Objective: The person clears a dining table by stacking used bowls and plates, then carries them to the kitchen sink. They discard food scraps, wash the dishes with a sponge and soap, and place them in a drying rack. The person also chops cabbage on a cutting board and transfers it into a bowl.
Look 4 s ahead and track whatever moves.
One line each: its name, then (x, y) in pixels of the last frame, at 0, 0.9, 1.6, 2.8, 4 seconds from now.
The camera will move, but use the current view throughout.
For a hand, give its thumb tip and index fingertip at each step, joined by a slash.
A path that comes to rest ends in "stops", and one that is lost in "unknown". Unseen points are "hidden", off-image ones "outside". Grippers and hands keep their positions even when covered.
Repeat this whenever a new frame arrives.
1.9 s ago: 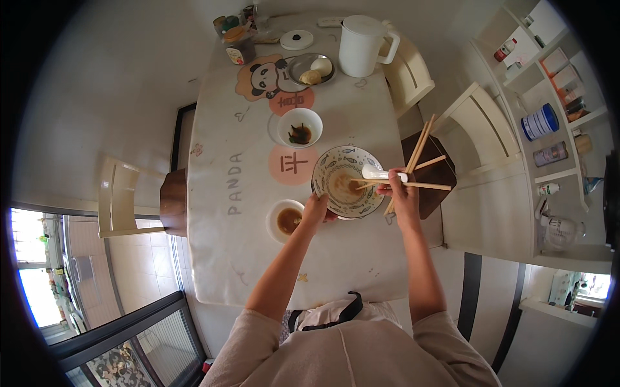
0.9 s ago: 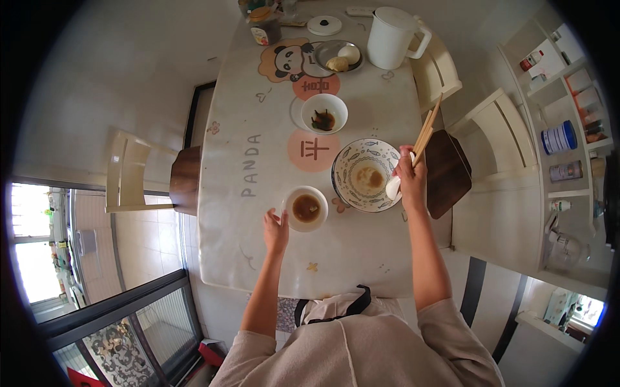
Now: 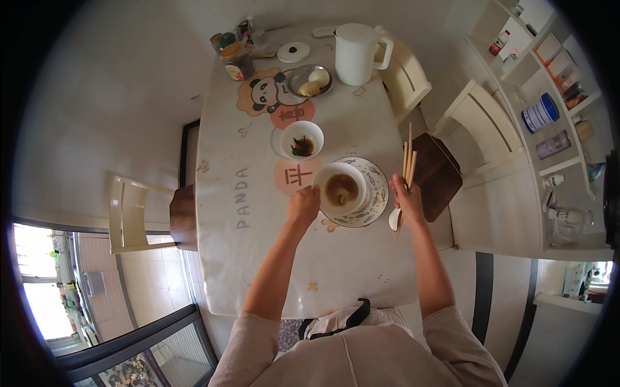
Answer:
fish-patterned bowl: (358, 193) (352, 194) (340, 221) outside outside
small white sauce bowl: (340, 189) (352, 191) (339, 219) outside outside
bunch of wooden chopsticks: (406, 176) (392, 192) (379, 207) (286, 386) outside
white ceramic spoon: (395, 219) (399, 230) (399, 240) (323, 385) outside
left hand: (316, 186)/(313, 194) (327, 190)/(319, 186) (320, 229)/(309, 228) outside outside
right hand: (395, 175)/(392, 183) (381, 189)/(384, 197) (369, 210)/(368, 209) outside/(290, 386) outside

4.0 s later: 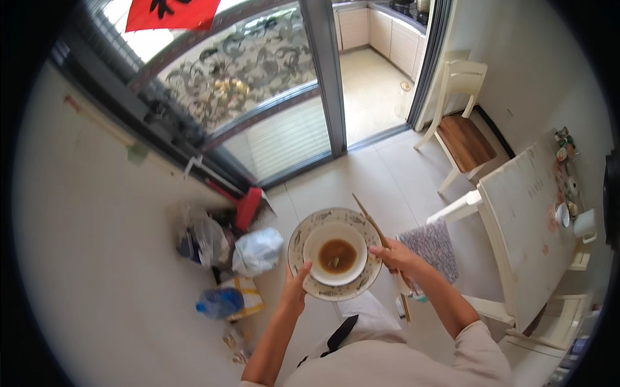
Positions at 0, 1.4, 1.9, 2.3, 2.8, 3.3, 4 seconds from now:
fish-patterned bowl: (335, 254) (386, 51) (380, 29) (366, 19) (333, 8) (316, 5) (311, 12)
small white sauce bowl: (335, 254) (386, 53) (380, 30) (366, 19) (333, 9) (316, 5) (311, 12)
bunch of wooden chopsticks: (385, 247) (411, 46) (399, 22) (381, 13) (344, 2) outside (318, 6)
white ceramic spoon: (402, 284) (420, 63) (409, 34) (388, 21) (354, 7) (334, 1) (327, 7)
left hand: (308, 266)/(301, 257) (372, 47)/(367, 58) (370, 26)/(365, 37) (357, 15)/(353, 25) (325, 6)/(322, 14) (310, 4)/(308, 11) (307, 12)/(303, 20)
right hand: (371, 247)/(370, 250) (405, 46)/(405, 57) (395, 25)/(398, 31) (378, 14)/(380, 21) (342, 3)/(345, 8) outside/(325, 4) (317, 8)/(318, 10)

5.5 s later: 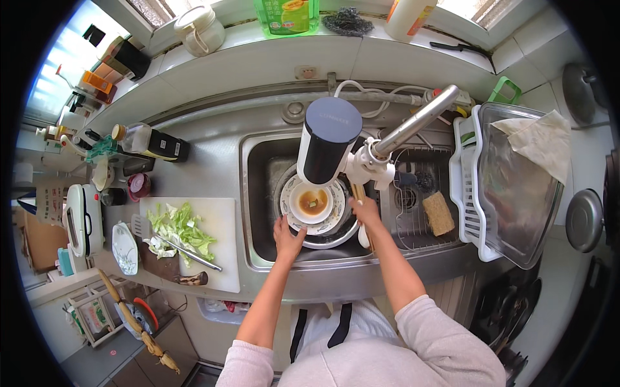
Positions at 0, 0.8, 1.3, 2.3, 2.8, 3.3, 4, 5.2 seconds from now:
small white sauce bowl: (312, 201) (314, 203) (314, 203) (314, 204) (319, 194) (299, 222) (214, 330) (200, 340)
bunch of wooden chopsticks: (360, 203) (379, 188) (372, 195) (357, 206) stops
clear plastic bag: (225, 304) (225, 304) (225, 304) (225, 304) (225, 304) (225, 304) (225, 304) (214, 318)
left hand: (305, 229)/(284, 216) (304, 245)/(285, 231) (310, 242)/(293, 226) (308, 243)/(297, 233) (308, 269)/(293, 255) (290, 293)/(284, 280) (222, 347)/(216, 336) (210, 354)/(206, 342)
right hand: (349, 199)/(353, 208) (357, 176)/(365, 171) (356, 181)/(355, 184) (331, 218)/(334, 201) (325, 205)/(324, 210) (314, 234)/(315, 234) (227, 310)/(236, 313) (229, 307)/(220, 302)

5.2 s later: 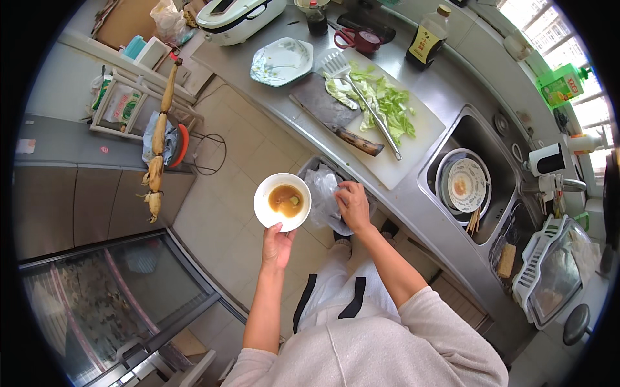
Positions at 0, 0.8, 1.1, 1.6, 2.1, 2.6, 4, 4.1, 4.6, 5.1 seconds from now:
small white sauce bowl: (282, 202) (416, 199) (418, 198) (423, 199) (423, 199) (423, 199) (357, 213) (346, 217) (340, 201) (341, 203)
clear plastic bag: (324, 193) (347, 192) (347, 192) (347, 192) (331, 193) (320, 200) (323, 195) stops
left hand: (280, 224)/(278, 210) (402, 211)/(399, 201) (378, 204)/(371, 194) (321, 207)/(316, 204) (316, 197)/(318, 192) (303, 180)/(300, 181) (313, 179)/(315, 183) (314, 180)/(314, 184) (320, 197)/(318, 195) (319, 197)/(318, 197)
right hand: (340, 197)/(339, 185) (430, 210)/(422, 202) (431, 210)/(423, 204) (378, 238)/(375, 237) (337, 221)/(336, 214) (337, 215)/(338, 210) (371, 225)/(370, 212) (360, 224)/(357, 221) (341, 200)/(361, 195) (344, 202)/(362, 203)

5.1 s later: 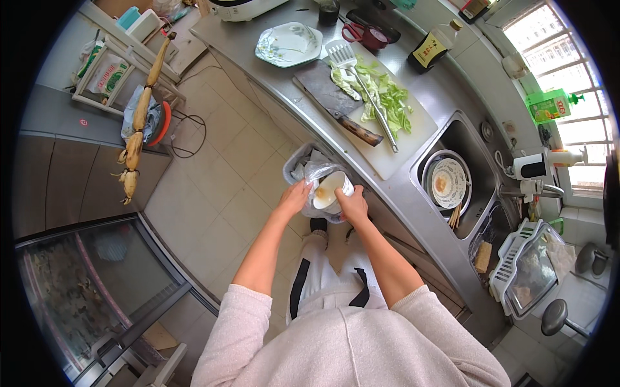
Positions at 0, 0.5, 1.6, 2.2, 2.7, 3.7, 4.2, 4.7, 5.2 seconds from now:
small white sauce bowl: (332, 192) (339, 194) (437, 182) (451, 182) stops
clear plastic bag: (318, 180) (315, 180) (331, 189) (331, 189) (328, 186) (319, 189) (315, 184) (328, 180) (328, 180)
metal slotted spatula: (366, 93) (366, 93) (366, 93) (366, 93) (366, 93) (366, 93) (366, 93) (367, 85) (450, 146)
left hand: (310, 184)/(308, 184) (308, 182)/(295, 168) (415, 211)/(417, 187) (307, 195)/(283, 176) (325, 204)/(323, 170) (317, 211)/(323, 193) (331, 208)/(329, 203) (355, 157)/(349, 155) (402, 176)/(400, 173)
right hand: (336, 190)/(351, 193) (346, 197)/(360, 194) (437, 197)/(438, 191) (423, 195)/(424, 188) (337, 211)/(338, 203) (318, 202)/(317, 194) (343, 186)/(340, 175) (388, 136)/(388, 119) (437, 208)/(449, 193)

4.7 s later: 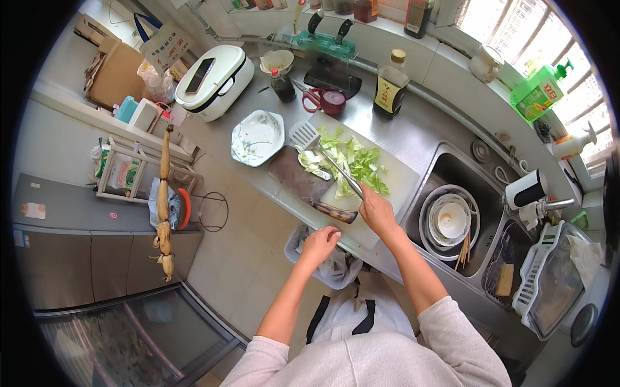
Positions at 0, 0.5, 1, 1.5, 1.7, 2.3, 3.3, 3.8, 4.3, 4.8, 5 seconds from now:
metal slotted spatula: (332, 163) (426, 201) (483, 258) (470, 259) (470, 267) stops
wooden-handled cleaver: (305, 185) (305, 185) (305, 185) (305, 185) (305, 185) (305, 181) (370, 183) (357, 183) (342, 167) (356, 229) (312, 232)
chopped cabbage: (349, 164) (349, 164) (349, 164) (349, 164) (349, 164) (349, 164) (333, 160) (332, 160) (335, 163) stops
left hand: (338, 235)/(335, 231) (384, 244)/(385, 238) (422, 273)/(423, 265) (412, 271)/(416, 261) (392, 264)/(395, 254) (293, 215)/(297, 210) (308, 169)/(308, 157) (306, 179)/(303, 161) (315, 180)/(321, 153) (313, 178)/(328, 151) (313, 166)/(321, 147)
right hand: (367, 205)/(363, 187) (428, 262)/(438, 245) (466, 301)/(478, 288) (463, 285)/(473, 273) (444, 259)/(452, 247) (331, 218)/(332, 209) (374, 237)/(383, 229) (364, 231)/(370, 229) (350, 217)/(360, 219) (359, 275)/(355, 274) (330, 272)/(326, 273)

